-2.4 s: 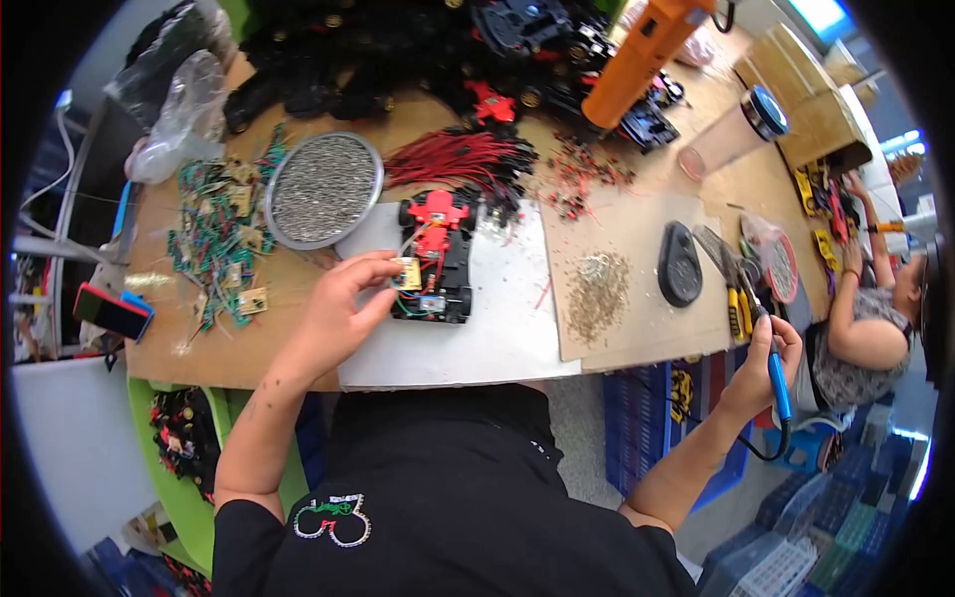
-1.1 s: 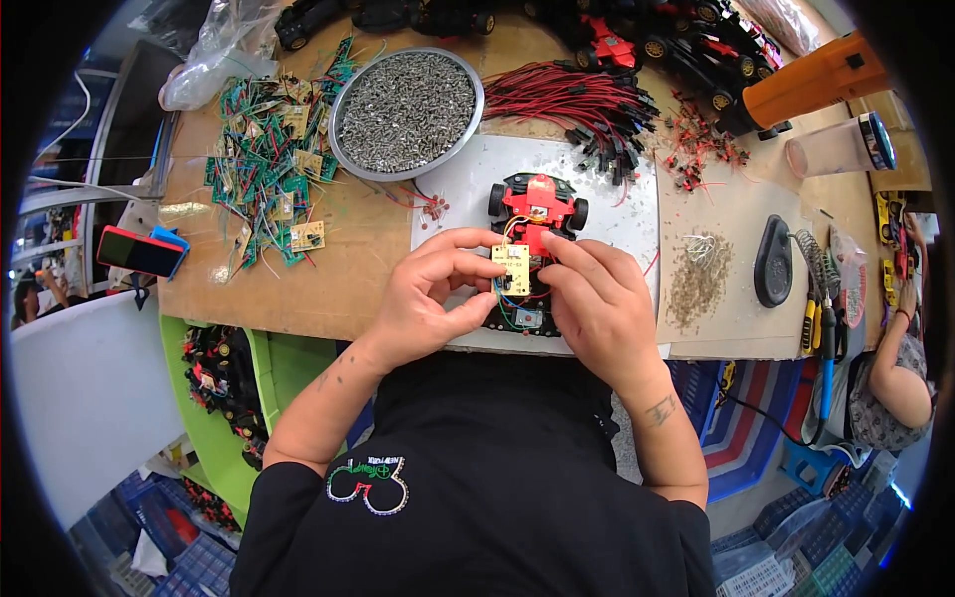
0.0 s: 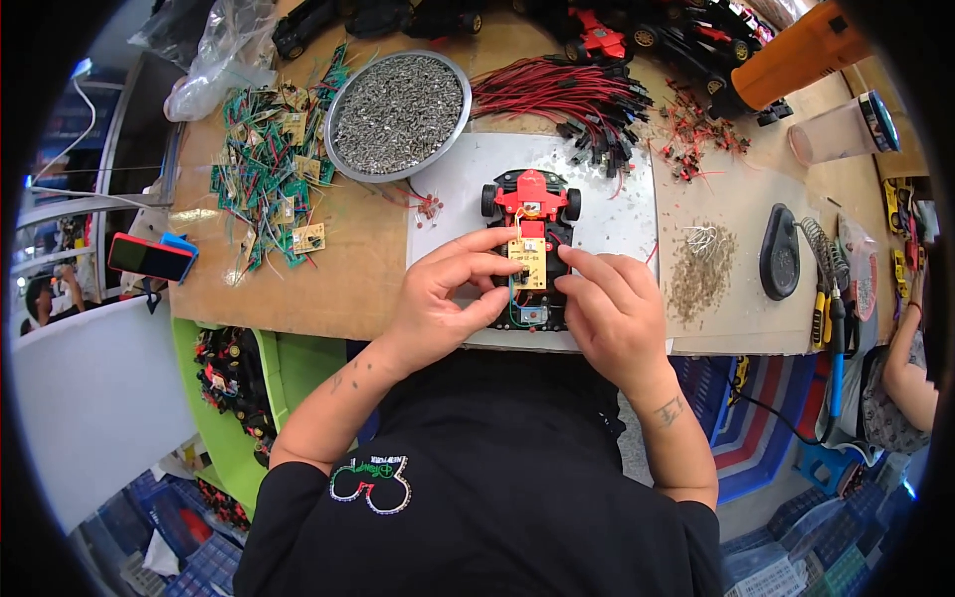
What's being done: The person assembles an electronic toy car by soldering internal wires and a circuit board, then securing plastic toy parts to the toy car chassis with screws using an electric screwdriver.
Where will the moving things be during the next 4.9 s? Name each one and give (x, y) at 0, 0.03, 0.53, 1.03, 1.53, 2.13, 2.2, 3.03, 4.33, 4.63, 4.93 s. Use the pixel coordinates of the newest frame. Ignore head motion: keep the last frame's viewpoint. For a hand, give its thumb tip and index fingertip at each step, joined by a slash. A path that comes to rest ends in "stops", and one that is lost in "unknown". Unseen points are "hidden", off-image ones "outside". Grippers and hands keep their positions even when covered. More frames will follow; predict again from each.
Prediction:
small tan and green circuit board: (528, 264) (529, 264) (536, 262) (538, 256) (539, 259) (546, 263) (550, 262) (542, 245) stops
orange electric screwdriver: (791, 60) (791, 60) (791, 60) (791, 60) (791, 60) (791, 60) (791, 60) (773, 152) (763, 307) (772, 326) (766, 306)
left hand: (503, 294)/(518, 266) (504, 293)/(519, 265) (511, 293)/(528, 263) (473, 242)/(476, 220) (418, 144)/(415, 132) (521, 251)/(521, 229) (535, 269)/(538, 247) (547, 270)/(538, 256) (550, 279)/(534, 261) (550, 276)/(535, 258) (545, 275)/(529, 268)
right hand: (575, 298)/(568, 278) (576, 298)/(569, 277) (574, 297)/(568, 277) (540, 286)/(554, 232) (541, 287)/(554, 233) (542, 284)/(556, 233) (543, 282)/(558, 232) (765, 136)/(677, 63) (795, 361)/(683, 179) (809, 395)/(702, 203) (769, 341)/(683, 180)

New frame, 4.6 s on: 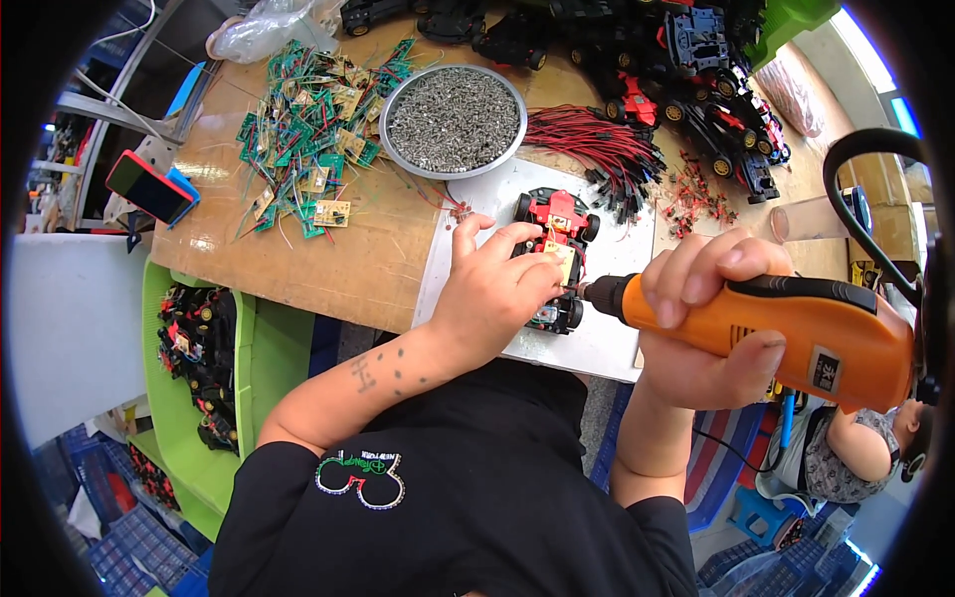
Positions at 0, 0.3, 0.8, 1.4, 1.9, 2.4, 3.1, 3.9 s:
black and red toy car chassis: (552, 261) (552, 260) (553, 259) (552, 260) (553, 260) (553, 258) (553, 257) (334, 233)
small tan and green circuit board: (558, 263) (558, 265) (560, 262) (559, 263) (561, 265) (558, 265) (558, 267) (352, 250)
orange electric screwdriver: (761, 325) (757, 314) (745, 299) (742, 296) (743, 269) (752, 259) (750, 240) (773, 239)
left hand: (558, 295)/(551, 276) (554, 293)/(543, 285) (552, 294)/(550, 286) (552, 293)/(550, 286) (553, 296)/(551, 286) (539, 281)/(543, 266) (555, 284)/(535, 252) (373, 284)/(322, 253)
right hand: (786, 363)/(724, 248) (764, 325)/(712, 233) (739, 301)/(689, 221) (736, 294)/(686, 219) (730, 258)/(673, 204) (786, 241)/(690, 165) (756, 204)/(680, 143) (819, 256)/(770, 196)

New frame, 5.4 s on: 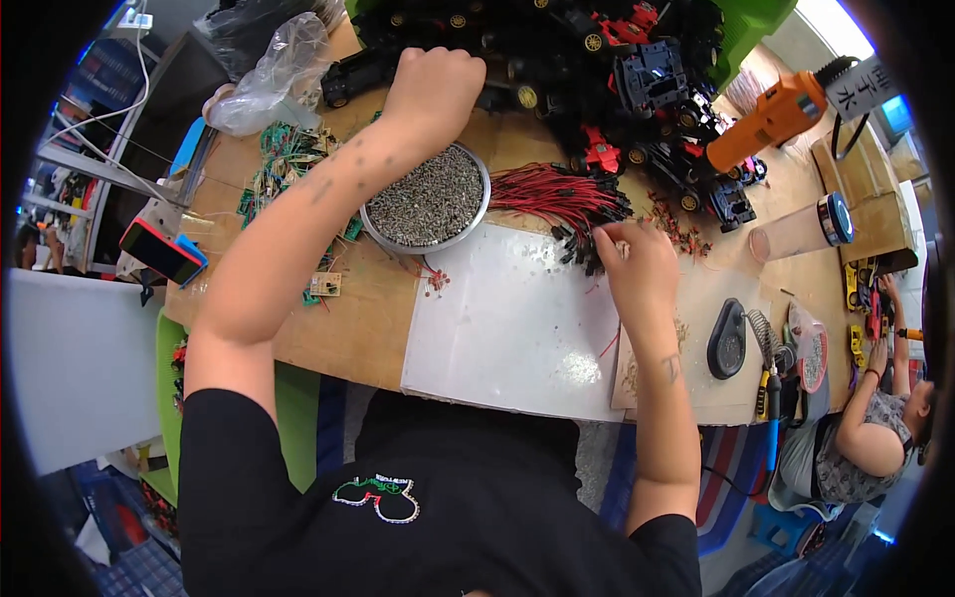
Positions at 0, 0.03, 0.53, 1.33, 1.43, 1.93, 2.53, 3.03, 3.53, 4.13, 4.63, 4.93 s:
black and red toy car chassis: (504, 82) (510, 91) (511, 332) (498, 330) (492, 332) (500, 340) (497, 337) (501, 335) (498, 336) (498, 336) (527, 336) (520, 343)
red and black wire with connector: hidden hidden (593, 229) (578, 292) (570, 296) (512, 348) (494, 348) (496, 345) (494, 347) (496, 335) (506, 330) (523, 319)
left hand: (466, 88)/(466, 86) (468, 96)/(472, 93) (488, 339)/(513, 342) (478, 344)/(465, 340) (472, 343)/(460, 333) (479, 349)/(483, 316) (478, 348)/(476, 314) (482, 348)/(478, 312) (477, 355)/(474, 313) (477, 356)/(477, 314) (497, 347)/(506, 307) (512, 327)/(503, 309)
right hand: (602, 235)/(608, 232) (596, 229)/(603, 228) (587, 223)/(595, 224) (598, 321)/(602, 300) (600, 325)/(600, 308) (528, 372)/(523, 357) (518, 372)/(510, 360) (521, 371)/(511, 356) (518, 368)/(514, 354) (507, 358)/(504, 343) (538, 355)/(541, 346) (551, 354)/(561, 335)

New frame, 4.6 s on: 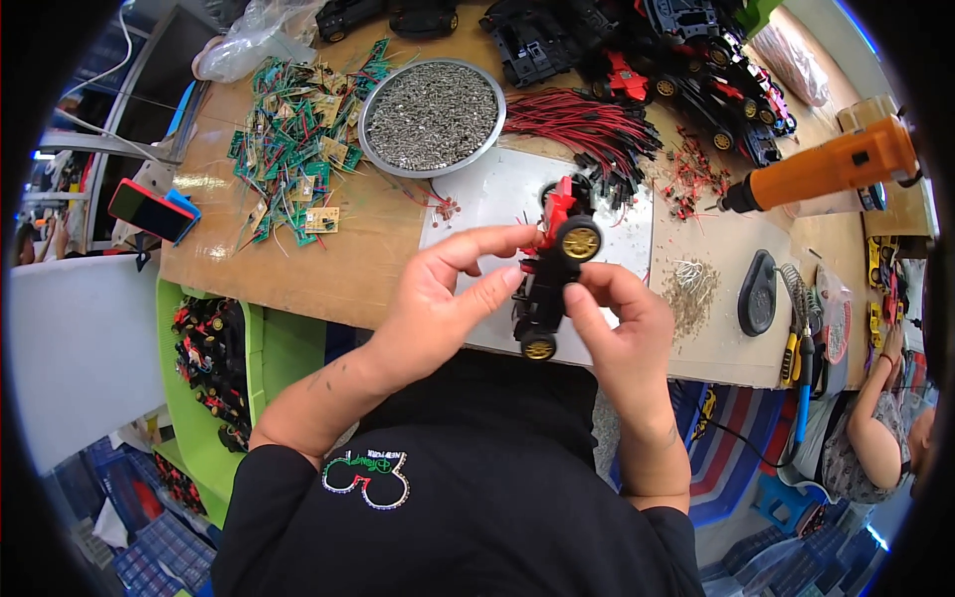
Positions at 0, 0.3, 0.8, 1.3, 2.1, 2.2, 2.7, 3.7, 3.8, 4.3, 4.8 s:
red and black wire with connector: (528, 261) (550, 245) (585, 239) (583, 257) (565, 258) (573, 254) (566, 258) hidden hidden hidden hidden
left hand: (518, 280)/(528, 235) (537, 254)/(526, 232) (568, 232)/(563, 210) (568, 273)/(567, 263) (565, 260)/(568, 245) (564, 266)/(567, 256) (570, 242)/(558, 245) (538, 282)/(542, 250) (526, 310)/(532, 267) (524, 334)/(534, 300) (478, 256)/(471, 237)
right hand: (564, 292)/(568, 283) (576, 293)/(588, 272) (586, 268)/(589, 250) (587, 276)/(580, 261) (577, 269)/(578, 249) (583, 256)/(585, 237) (682, 212)/(682, 208) (564, 322)/(572, 319) (555, 323)/(566, 319) (567, 308)/(577, 312) (583, 316)/(588, 304)

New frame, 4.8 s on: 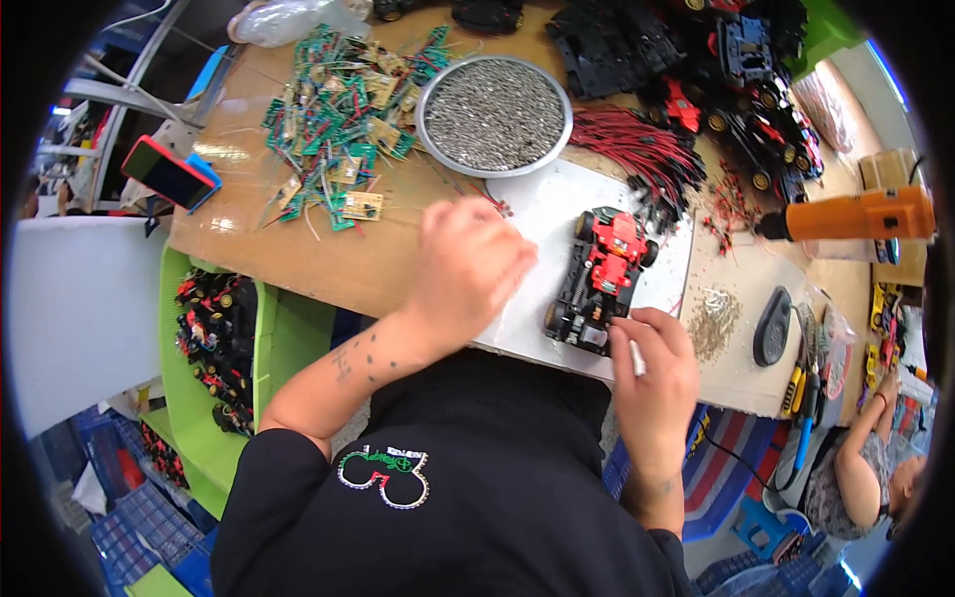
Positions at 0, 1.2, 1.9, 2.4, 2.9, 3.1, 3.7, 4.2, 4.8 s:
orange electric screwdriver: (851, 216) (814, 289) (781, 317) (788, 331) (770, 338) (763, 341) (773, 393) (772, 378) (764, 341)
left hand: (524, 263)/(521, 243) (503, 153)/(502, 157) (587, 288)/(576, 282) (575, 310)/(573, 295) (583, 347)/(578, 331) (583, 346)/(578, 330) (586, 339)/(583, 326) (595, 352)/(588, 312) (600, 350)/(593, 305)
right hand: (620, 332)/(626, 322) (845, 285)/(816, 212) (814, 358)/(767, 233) (806, 352)/(762, 250) (766, 342)/(738, 268) (752, 347)/(720, 277) (778, 462)/(751, 319) (776, 411)/(750, 302) (756, 351)/(729, 280)

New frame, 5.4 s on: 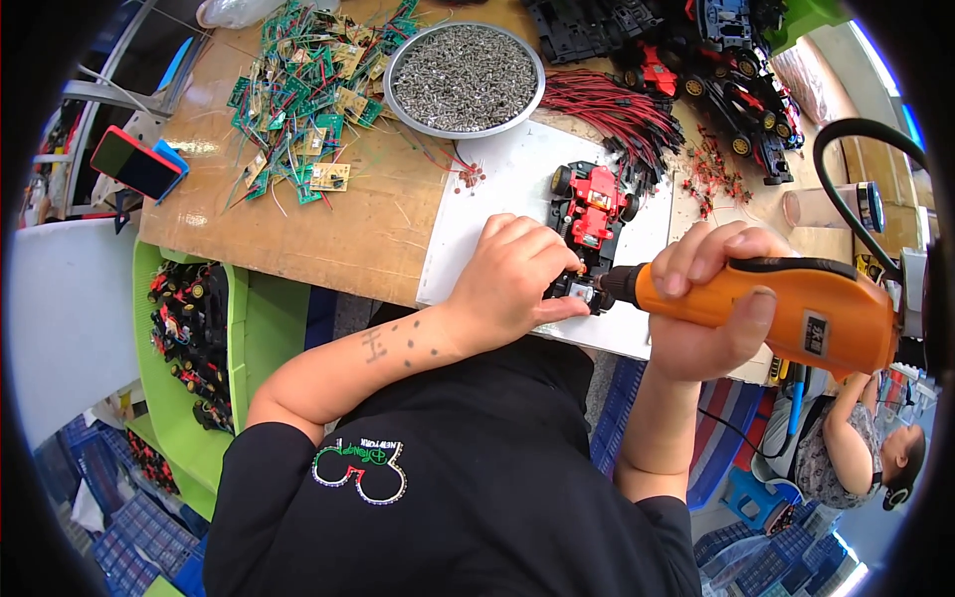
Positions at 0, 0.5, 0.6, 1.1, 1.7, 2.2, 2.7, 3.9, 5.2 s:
blue-handled soldering iron: (798, 382) (798, 382) (798, 382) (800, 353) (725, 368) (724, 364) (701, 370) (639, 323) (640, 276)
orange electric screwdriver: (764, 304) (791, 292) (820, 260) (850, 97) stops
black and red toy car chassis: (586, 237) (582, 257) (578, 259) (589, 254) (589, 254) (589, 254) (589, 254) (587, 250) (578, 226)
small tan and green circuit board: (330, 178) (330, 178) (330, 178) (330, 178) (330, 178) (330, 178) (330, 178) (330, 178) (395, 154)
left hand: (582, 315)/(568, 269) (580, 321)/(571, 282) (593, 278)/(578, 252) (619, 234)/(616, 225) (583, 259)/(586, 258) (568, 280)/(569, 272) (551, 291)/(550, 282) (555, 291)/(550, 286) (387, 177)/(382, 148)
right hand: (772, 303)/(734, 229) (811, 319)/(796, 200) (792, 324)/(807, 235) (797, 349)/(806, 333) (711, 354)/(725, 348) (707, 349)/(722, 344) (685, 367)/(705, 357) (586, 332)/(622, 297) (590, 275)/(609, 250)

